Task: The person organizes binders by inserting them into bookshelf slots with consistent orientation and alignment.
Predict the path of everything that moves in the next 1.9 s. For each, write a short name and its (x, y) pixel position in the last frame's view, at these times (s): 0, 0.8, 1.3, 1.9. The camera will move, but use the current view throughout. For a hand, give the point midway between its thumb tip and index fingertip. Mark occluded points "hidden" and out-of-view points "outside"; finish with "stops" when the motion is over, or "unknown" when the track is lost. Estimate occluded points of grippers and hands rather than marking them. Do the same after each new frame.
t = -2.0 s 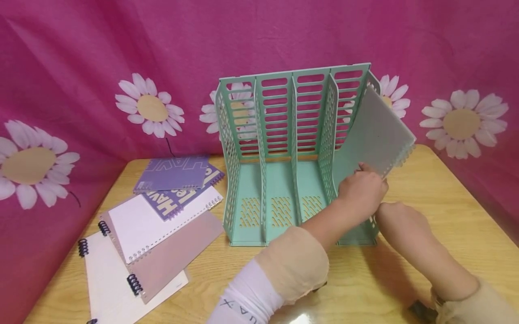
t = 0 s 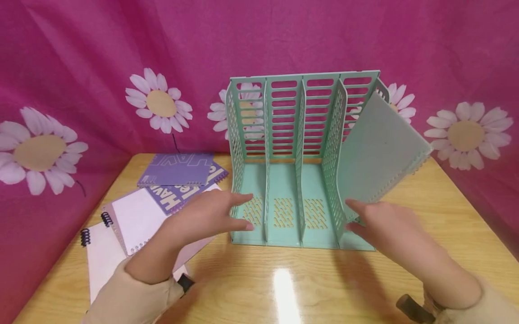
left hand: (256, 209) (180, 216) (162, 207) (156, 194)
right hand: (345, 214) (303, 207) (261, 201) (219, 205)

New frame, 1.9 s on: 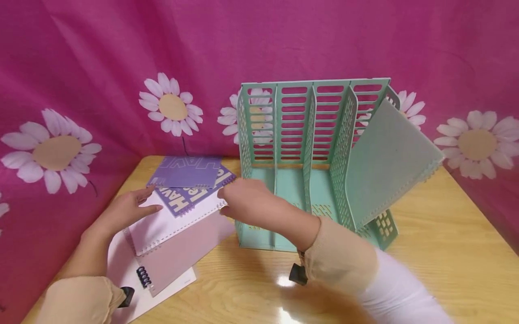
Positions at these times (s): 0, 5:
purple lettered spiral notebook: (186, 172) (205, 156)
left hand: (165, 195) (201, 159)

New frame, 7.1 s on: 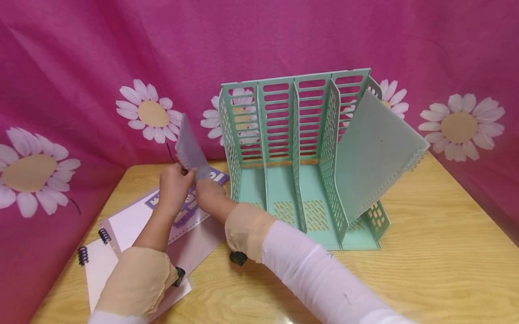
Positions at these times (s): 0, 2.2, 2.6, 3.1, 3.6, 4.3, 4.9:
purple lettered spiral notebook: (191, 151) (181, 155) (173, 157) (163, 165) (160, 170) (205, 165) (271, 161)
left hand: (199, 170) (186, 170) (178, 176) (171, 187) (168, 197) (211, 197) (271, 189)

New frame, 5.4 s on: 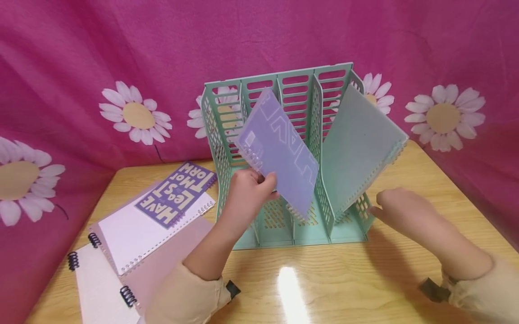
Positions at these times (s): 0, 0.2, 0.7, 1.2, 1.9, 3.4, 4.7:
purple lettered spiral notebook: (277, 155) (282, 154) (291, 150) (306, 154) (314, 164) (312, 162) (306, 168)
left hand: (273, 184) (279, 183) (294, 177) (301, 179) (315, 180) (319, 186) (209, 182)
right hand: (374, 213) (373, 213) (373, 214) (373, 217) (373, 217) (372, 209) (291, 194)

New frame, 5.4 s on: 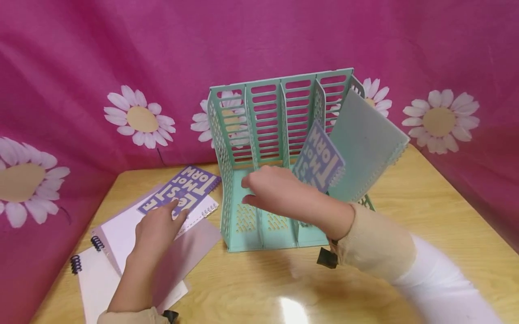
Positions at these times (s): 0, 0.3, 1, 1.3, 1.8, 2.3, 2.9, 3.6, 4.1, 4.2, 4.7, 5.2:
purple lettered spiral notebook: (182, 192) (182, 192) (182, 192) (182, 192) (182, 192) (182, 192) (182, 192) (182, 192) (172, 188) (170, 186) (162, 174) (153, 162)
left hand: (190, 204) (184, 208) (183, 216) (185, 217) (185, 217) (190, 218) (188, 224) (187, 223) (173, 207) (170, 200) (167, 181) (179, 176)
right hand: (252, 200) (228, 193) (194, 189) (193, 184) (201, 179) (210, 184) (206, 190) (207, 191) unknown

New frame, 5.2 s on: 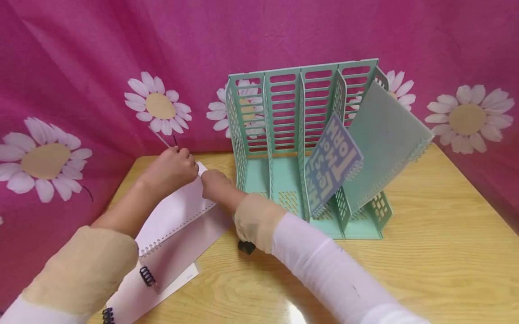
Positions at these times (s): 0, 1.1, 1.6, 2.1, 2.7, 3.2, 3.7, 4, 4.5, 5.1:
purple lettered spiral notebook: (172, 148) (182, 145) (184, 143) (185, 155) (183, 154) (183, 153) (186, 160) (187, 165) (168, 153) (166, 148)
left hand: (195, 164) (197, 165) (197, 164) (191, 155) (200, 176) (200, 179) (202, 179) (193, 175) (175, 173) (176, 173)
right hand: (213, 189) (209, 199) (207, 194) (209, 189) (209, 194) (209, 195) (217, 187) (224, 187) (248, 172) (295, 167)

